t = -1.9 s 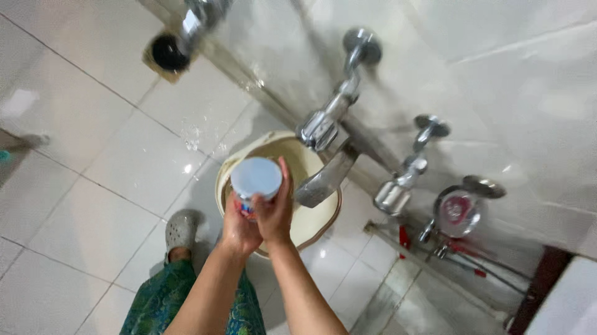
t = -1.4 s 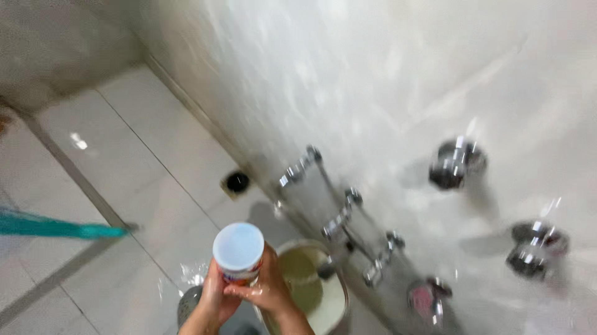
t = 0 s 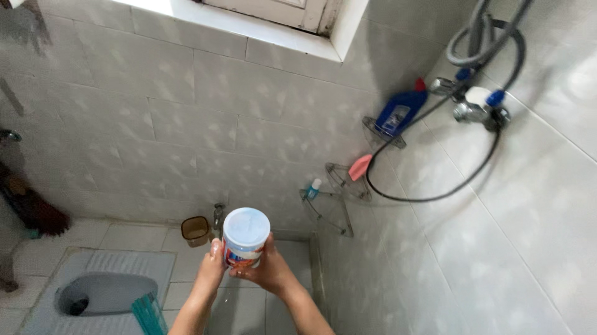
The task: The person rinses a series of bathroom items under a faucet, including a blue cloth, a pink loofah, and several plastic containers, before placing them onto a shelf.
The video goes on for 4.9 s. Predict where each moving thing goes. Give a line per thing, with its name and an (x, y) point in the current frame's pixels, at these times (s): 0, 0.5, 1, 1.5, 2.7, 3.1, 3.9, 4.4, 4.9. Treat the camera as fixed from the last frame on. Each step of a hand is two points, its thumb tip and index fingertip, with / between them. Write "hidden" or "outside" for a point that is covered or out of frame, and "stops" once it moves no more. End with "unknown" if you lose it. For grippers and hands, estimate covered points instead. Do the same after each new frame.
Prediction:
plastic jar with pale blue lid: (245, 237) (229, 224) (256, 170) (241, 103) (246, 58) stops
left hand: (214, 241)/(231, 249) (204, 247)/(200, 224) (204, 234)/(198, 210) (164, 215)/(157, 193) (26, 218)/outside outside unknown
right hand: (228, 275)/(254, 227) (212, 250)/(233, 216) (242, 172)/(239, 164) (231, 100)/(239, 98) (43, 199)/(5, 180) outside unknown

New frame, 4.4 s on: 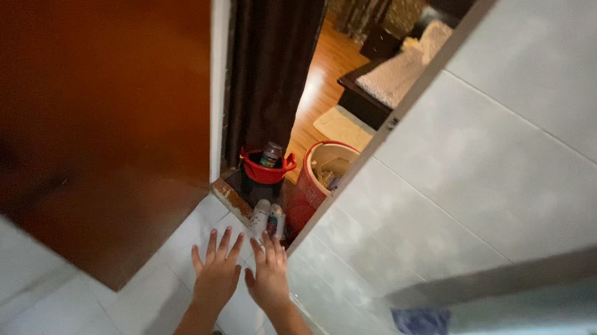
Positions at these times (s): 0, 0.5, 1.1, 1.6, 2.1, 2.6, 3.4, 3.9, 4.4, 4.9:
blue silicone scrubber pad: hidden (336, 183) (336, 183) (335, 194) (344, 173) (316, 148) outside outside outside outside
left hand: (238, 270)/(242, 236) (255, 195)/(267, 174) (298, 158)/(309, 147) (298, 169)/(310, 163) (302, 165)/(313, 157) (320, 142)/(326, 142) outside outside outside outside
right hand: (249, 273)/(254, 241) (258, 199)/(270, 182) (303, 161)/(311, 156) (330, 199)/(337, 198) (344, 179)/(347, 180) (328, 155)/(332, 156) outside outside outside outside

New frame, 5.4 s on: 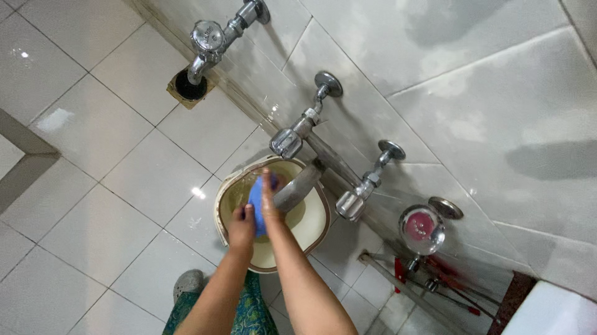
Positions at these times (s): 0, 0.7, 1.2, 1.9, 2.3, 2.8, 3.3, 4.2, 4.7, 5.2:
blue silicone scrubber pad: (258, 205) (258, 200) (271, 194) (290, 184) (262, 189) (264, 207) (234, 229) (273, 311) outside outside
left hand: (251, 203)/(250, 200) (244, 201)/(254, 200) (271, 221)/(266, 202) (292, 191)/(279, 166) (263, 197)/(245, 180) (258, 210)/(253, 219) (224, 222)/(215, 206) outside/(295, 313) outside outside
right hand: (268, 175)/(270, 179) (272, 174)/(271, 172) (279, 188)/(271, 180) (291, 192)/(273, 174) (288, 182)/(259, 173) (260, 188)/(264, 181) (246, 211)/(245, 207) (312, 308)/(307, 300) outside outside

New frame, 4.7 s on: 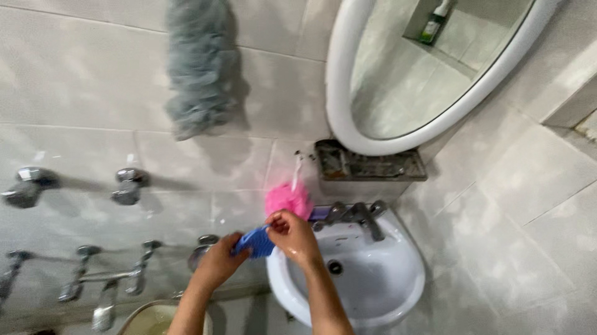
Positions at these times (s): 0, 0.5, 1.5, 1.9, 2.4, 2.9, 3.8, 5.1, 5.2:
blue silicone scrubber pad: (256, 243) (298, 189) (298, 178) (294, 177) (303, 172) stops
left hand: (247, 251)/(244, 240) (292, 182)/(288, 179) (291, 170)/(290, 165) (291, 184)/(280, 169) (332, 246)/(347, 231) outside unknown
right hand: (267, 231)/(269, 225) (304, 164)/(305, 160) (303, 160)/(305, 150) (305, 168)/(306, 151) (341, 250)/(350, 233) outside unknown

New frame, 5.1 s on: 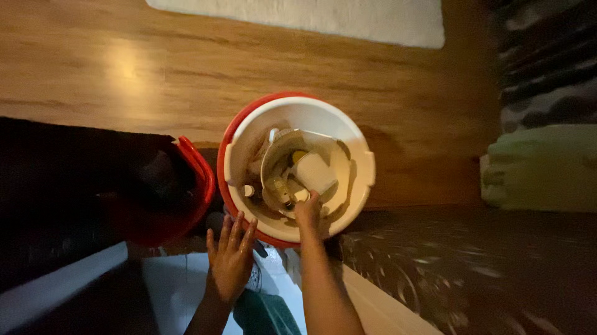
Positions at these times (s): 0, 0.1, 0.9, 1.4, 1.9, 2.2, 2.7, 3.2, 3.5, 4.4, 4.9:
soap dish with white soap bar: (301, 196) (301, 196) (297, 194) (279, 248) outside outside outside outside outside hidden outside
left hand: (248, 250)/(254, 221) (248, 248)/(253, 219) (240, 249)/(242, 220) (243, 249)/(245, 223) outside outside outside outside outside outside outside
right hand: (302, 201)/(312, 192) (303, 199)/(312, 194) (302, 195)/(314, 192) (303, 259)/(308, 243) outside outside outside outside outside unknown

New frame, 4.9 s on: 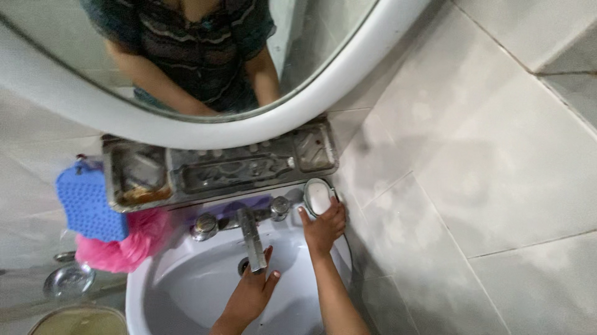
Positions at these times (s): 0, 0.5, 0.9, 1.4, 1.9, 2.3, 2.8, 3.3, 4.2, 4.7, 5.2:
left hand: (277, 271)/(267, 249) (249, 281)/(237, 260) (231, 291)/(220, 270) (197, 276)/(199, 260) (197, 234)/(197, 211) (199, 222)/(198, 198) (214, 269)/(224, 253) outside unknown
right hand: (299, 209)/(335, 198) (258, 241)/(261, 225) (247, 243)/(249, 231) (321, 244)/(324, 236) (220, 185)/(215, 170) (242, 177)/(246, 166) (286, 232)/(286, 225) outside unknown

